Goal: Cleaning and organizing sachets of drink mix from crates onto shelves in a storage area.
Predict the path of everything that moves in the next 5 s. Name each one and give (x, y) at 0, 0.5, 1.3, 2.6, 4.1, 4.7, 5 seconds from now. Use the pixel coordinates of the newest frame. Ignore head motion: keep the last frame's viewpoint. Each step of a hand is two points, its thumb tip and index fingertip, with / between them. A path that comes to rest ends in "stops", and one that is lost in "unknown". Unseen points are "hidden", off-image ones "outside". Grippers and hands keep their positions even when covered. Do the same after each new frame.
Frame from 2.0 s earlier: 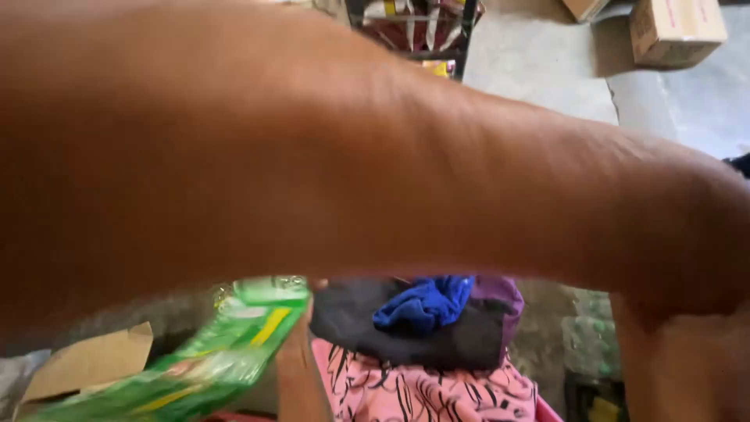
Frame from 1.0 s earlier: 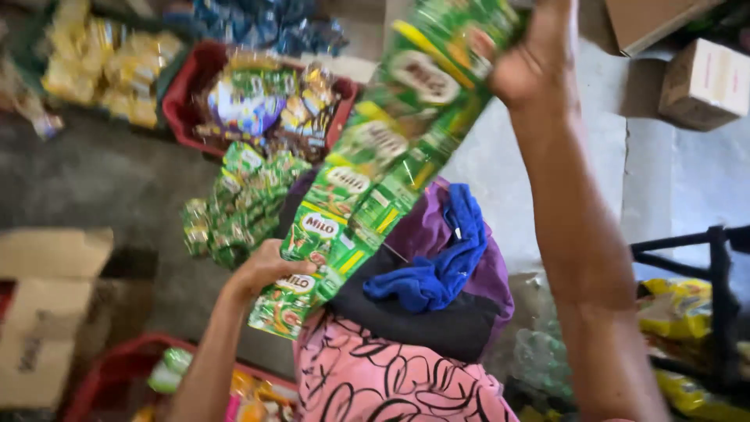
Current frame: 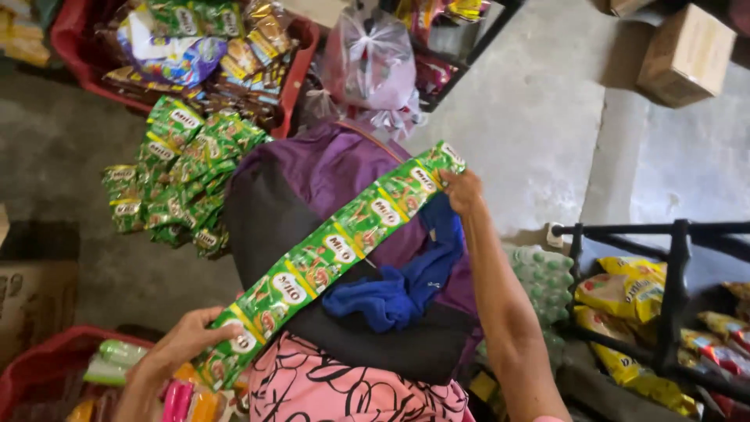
green Milo sachet strip: (330, 256) (326, 255) (355, 222) (312, 251) (359, 248) (341, 223) (342, 210)
left hand: (234, 334)/(240, 329) (216, 349)/(212, 326) (186, 296)/(190, 289) (173, 317)/(178, 316) (309, 333)/(249, 205) (323, 255)/(319, 200) (290, 196)/(310, 171)
right hand: (446, 172)/(449, 163) (444, 172)/(443, 171) (514, 153)/(520, 150) (340, 226)/(332, 212) (337, 207)/(345, 190) (345, 186)/(357, 184) (347, 171)/(363, 139)

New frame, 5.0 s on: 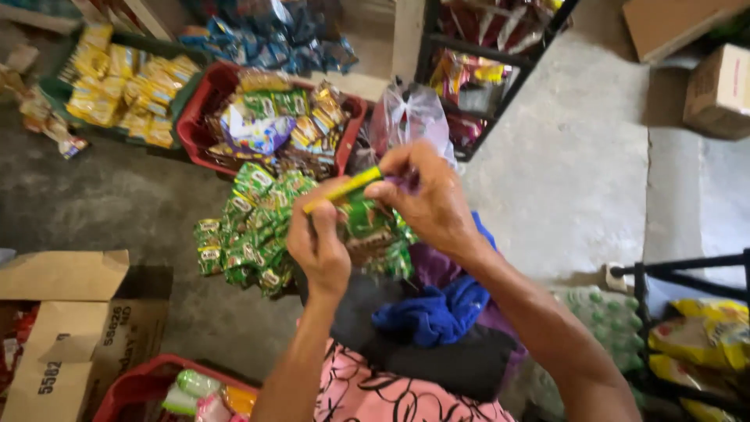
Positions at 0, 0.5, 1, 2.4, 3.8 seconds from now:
green Milo sachet strip: (366, 223) (356, 208) (367, 220) (354, 282) (367, 298)
left hand: (325, 206)/(341, 191) (300, 163)/(320, 167) (370, 183)/(332, 144) (337, 294)/(334, 285) (369, 315)/(357, 222)
right hand: (370, 193)/(383, 170) (357, 235)/(363, 175) (366, 205)/(373, 178) (373, 258)/(376, 247) (360, 304)/(345, 270)

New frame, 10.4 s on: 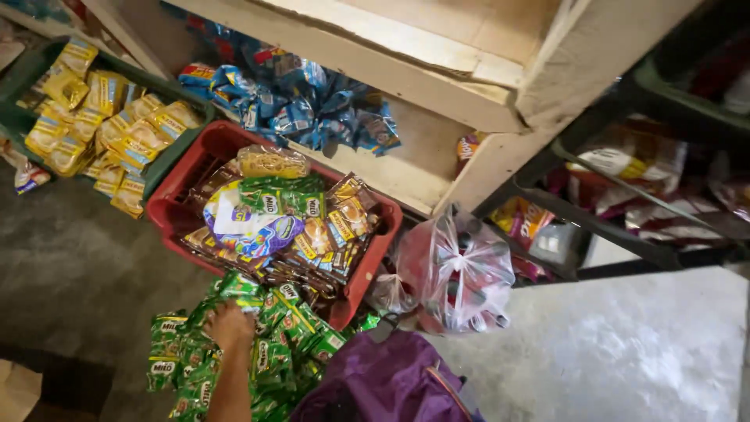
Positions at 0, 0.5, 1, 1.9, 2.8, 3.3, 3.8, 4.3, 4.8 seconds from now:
green Milo sachet strip: (238, 295) (199, 329) outside outside outside outside outside outside outside
left hand: (252, 313)/(232, 298) (170, 338)/(139, 344) unknown

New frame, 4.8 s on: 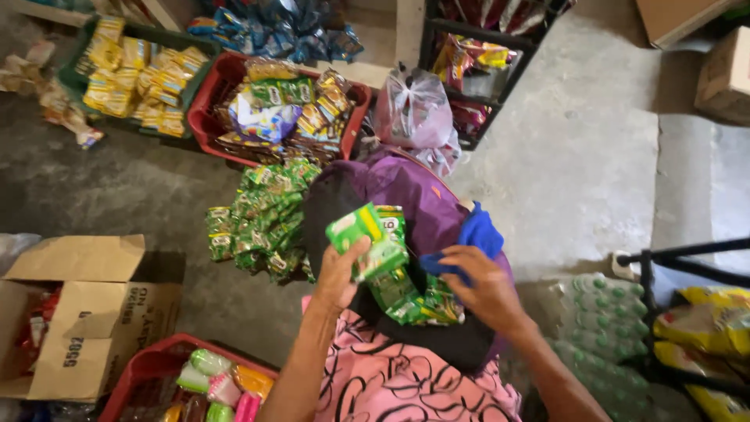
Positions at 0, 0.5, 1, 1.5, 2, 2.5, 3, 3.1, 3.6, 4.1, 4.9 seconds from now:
green Milo sachet strip: (384, 267) (382, 277) (374, 279) (373, 257) (366, 268) (379, 245) (345, 229) (354, 257) (334, 248) (368, 241) (335, 249)
blue cloth: (471, 246) (505, 301) (437, 273) (441, 291) (434, 268) (433, 283) (439, 285) (443, 281) (443, 282) (426, 285) (423, 276)
left hand: (369, 244)/(366, 241) (351, 294)/(345, 236) (400, 258)/(382, 235) (383, 253)/(378, 226) (349, 242)/(350, 217) (303, 245)/(353, 211) (291, 244)/(339, 208) (304, 244)/(344, 213) (280, 239)/(317, 210) (276, 253)/(323, 212) (272, 236)/(303, 212)
right hand: (448, 283)/(440, 268) (534, 297)/(511, 251) (446, 241)/(425, 219) (464, 306)/(462, 302) (426, 261)/(432, 232) (359, 273)/(340, 259) (362, 264)/(346, 250) (370, 250)/(354, 234) (376, 267)/(357, 256) (324, 278)/(310, 266) (373, 241)/(362, 218)

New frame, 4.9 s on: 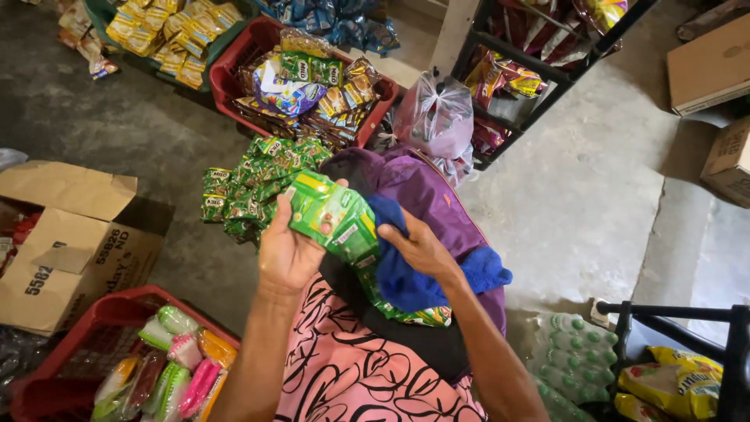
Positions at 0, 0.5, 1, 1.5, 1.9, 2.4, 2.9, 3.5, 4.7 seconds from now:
green Milo sachet strip: (342, 225) (336, 221) (333, 203) (325, 190) (321, 207) (316, 202) (315, 209) (324, 212) (292, 211)
blue cloth: (424, 270) (439, 270) (446, 279) (447, 279) (436, 283) (438, 276) (445, 275) (452, 280) (476, 288)
left hand: (282, 197)/(317, 180) (311, 209)/(344, 182) (307, 226)/(349, 204) (300, 220)/(345, 195) (265, 223)/(324, 182) (268, 225)/(323, 183) (280, 235)/(318, 197) (282, 230)/(324, 185) (274, 194)/(257, 128)
right hand: (381, 225)/(375, 200) (379, 236)/(372, 220) (361, 235)/(351, 212) (370, 233)/(350, 215) (358, 283)/(346, 262) (382, 259)/(365, 245) (377, 233)/(360, 214) (385, 245)/(374, 219) (449, 283)/(447, 267)

